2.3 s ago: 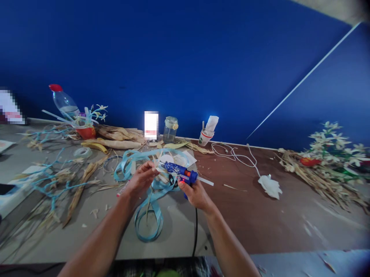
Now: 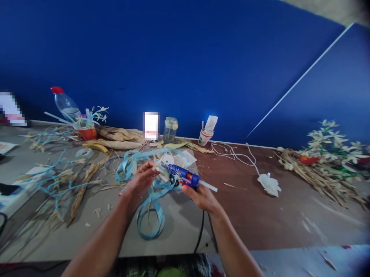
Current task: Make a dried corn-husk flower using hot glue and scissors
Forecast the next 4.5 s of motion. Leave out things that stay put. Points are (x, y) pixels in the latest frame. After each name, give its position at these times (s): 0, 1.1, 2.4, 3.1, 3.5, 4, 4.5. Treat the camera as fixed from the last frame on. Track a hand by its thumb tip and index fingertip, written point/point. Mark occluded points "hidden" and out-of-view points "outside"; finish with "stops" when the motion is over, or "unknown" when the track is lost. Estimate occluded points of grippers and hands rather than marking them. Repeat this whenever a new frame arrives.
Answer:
blue hot glue gun: (186, 177) (197, 183) (204, 194) stops
left hand: (157, 169)/(155, 169) (155, 169)/(152, 167) (160, 169)/(158, 170) (159, 170)/(158, 169) (162, 169)/(160, 169) (163, 170)/(162, 171) (158, 168)/(158, 168)
right hand: (182, 187)/(181, 184) (187, 180)/(187, 172) (166, 164)/(163, 169) (162, 168)/(160, 169) (163, 167)/(163, 169) (164, 167)/(163, 169) (158, 170)/(159, 168)

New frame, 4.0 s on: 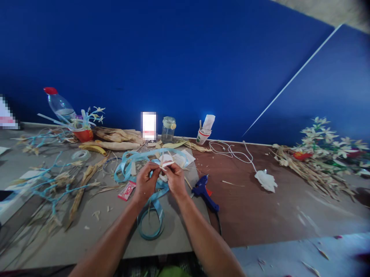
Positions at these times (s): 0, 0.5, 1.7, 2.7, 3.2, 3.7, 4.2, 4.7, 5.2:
small corn-husk flower: (162, 166) (158, 165) (159, 162) (139, 152) (149, 160) (148, 157) (152, 159) (153, 160) (160, 164)
thin wooden stick: (188, 184) (188, 184) (188, 184) (188, 184) (183, 168) (180, 156) (183, 142) (158, 156) (166, 155)
left hand: (162, 170)/(161, 171) (157, 168)/(158, 168) (161, 167)/(158, 169) (143, 158)/(140, 160) (150, 164)/(150, 167) (150, 162)/(153, 161) (152, 163)/(153, 164) (153, 164)/(152, 166) (160, 168)/(159, 172)

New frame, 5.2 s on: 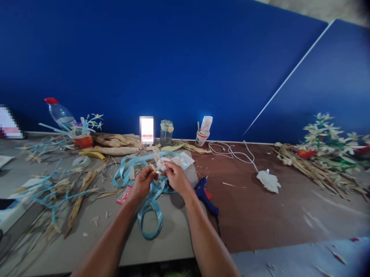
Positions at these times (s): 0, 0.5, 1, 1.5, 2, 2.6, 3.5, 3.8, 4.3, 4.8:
small corn-husk flower: (158, 168) (158, 171) (159, 172) (163, 174) (165, 174) (159, 170) (164, 177) (165, 178) (154, 168) (161, 174)
thin wooden stick: (160, 160) (158, 163) (156, 166) (160, 167) (169, 166) (179, 159) (165, 172) (166, 171) (183, 168) hidden
left hand: (157, 172)/(156, 177) (156, 173)/(157, 177) (157, 175)/(159, 176) (160, 176)/(163, 178) (160, 176)/(162, 180) (157, 173)/(159, 179) (160, 177)/(164, 178) (160, 178)/(165, 178) (154, 171)/(157, 175) (157, 178)/(159, 179)
right hand: (166, 168)/(159, 165) (163, 170)/(165, 181) (163, 170)/(164, 182) (164, 169)/(168, 182) (170, 167)/(172, 182) (183, 156)/(174, 169) (166, 170)/(170, 187) (167, 170)/(173, 188) (182, 156)/(176, 172) (168, 168)/(165, 179)

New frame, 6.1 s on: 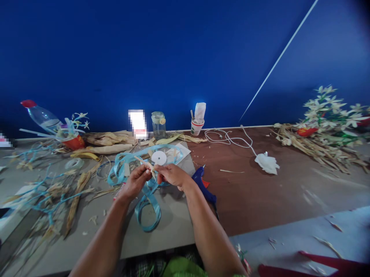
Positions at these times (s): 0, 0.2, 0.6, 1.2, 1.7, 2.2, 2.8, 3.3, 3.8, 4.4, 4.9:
small corn-husk flower: (151, 169) (150, 170) (141, 170) (141, 163) (153, 167) (153, 169) (152, 170) (132, 156) (125, 153) (129, 153) (131, 154)
thin wooden stick: (147, 164) (147, 164) (166, 167) (169, 175) (149, 162) (146, 162) (149, 162) (170, 162) (167, 161) (169, 168) (169, 168)
left hand: (150, 172)/(152, 172) (149, 172)/(151, 173) (144, 173)/(144, 173) (143, 167)/(145, 171) (150, 170)/(151, 173) (151, 171)/(152, 175) (148, 172)/(150, 174) (133, 162)/(133, 165) (127, 159)/(125, 159) (133, 159)/(129, 159) (134, 160)/(134, 161)
right hand: (154, 164)/(159, 183) (154, 164)/(161, 184) (162, 158)/(169, 177) (161, 157)/(160, 166) (155, 162)/(159, 174) (155, 164)/(158, 179) (156, 162)/(161, 181) (171, 151)/(168, 160) (166, 162)/(171, 157) (150, 173)/(150, 170) (179, 158)/(175, 159)

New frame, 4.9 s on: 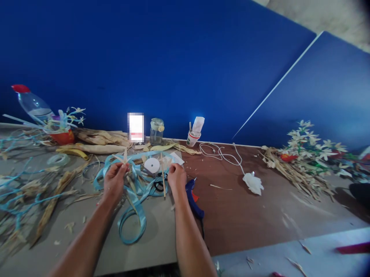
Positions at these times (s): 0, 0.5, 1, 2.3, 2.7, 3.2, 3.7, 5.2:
small corn-husk flower: (125, 158) (140, 164) (138, 164) (140, 165) (140, 166) (139, 167) (129, 160) (131, 162)
light blue ribbon: (136, 203) (136, 203) (136, 203) (132, 210) (131, 211) (129, 212) (138, 210) (138, 212)
left hand: (127, 165)/(127, 166) (141, 171)/(137, 169) (139, 171)/(139, 171) (140, 172)/(142, 172) (140, 172)/(141, 174) (139, 173)/(141, 173) (132, 168)/(133, 168) (133, 168)/(132, 169)
right hand: (172, 168)/(168, 168) (166, 170)/(168, 173) (157, 167)/(157, 170) (142, 178)/(142, 182) (143, 178)/(143, 180) (142, 178)/(142, 181) (171, 163)/(170, 165) (160, 177)/(158, 179)

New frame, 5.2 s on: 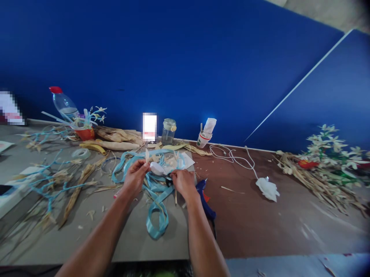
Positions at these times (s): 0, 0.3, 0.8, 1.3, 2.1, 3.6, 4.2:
small corn-husk flower: (147, 158) (149, 159) (148, 157) (149, 158) (155, 161) (140, 155) (140, 155)
white ribbon spool: (158, 168) (159, 167) (178, 155) (172, 161) stops
black-handled scissors: (169, 182) (169, 182) (169, 182) (168, 179) (170, 177) (157, 179) (167, 166)
right hand: (172, 174)/(170, 177) (160, 177)/(161, 163) (179, 166)/(183, 154) (171, 177)/(167, 173) (174, 180)/(170, 174) (157, 180)/(159, 172) (163, 168)/(167, 162)

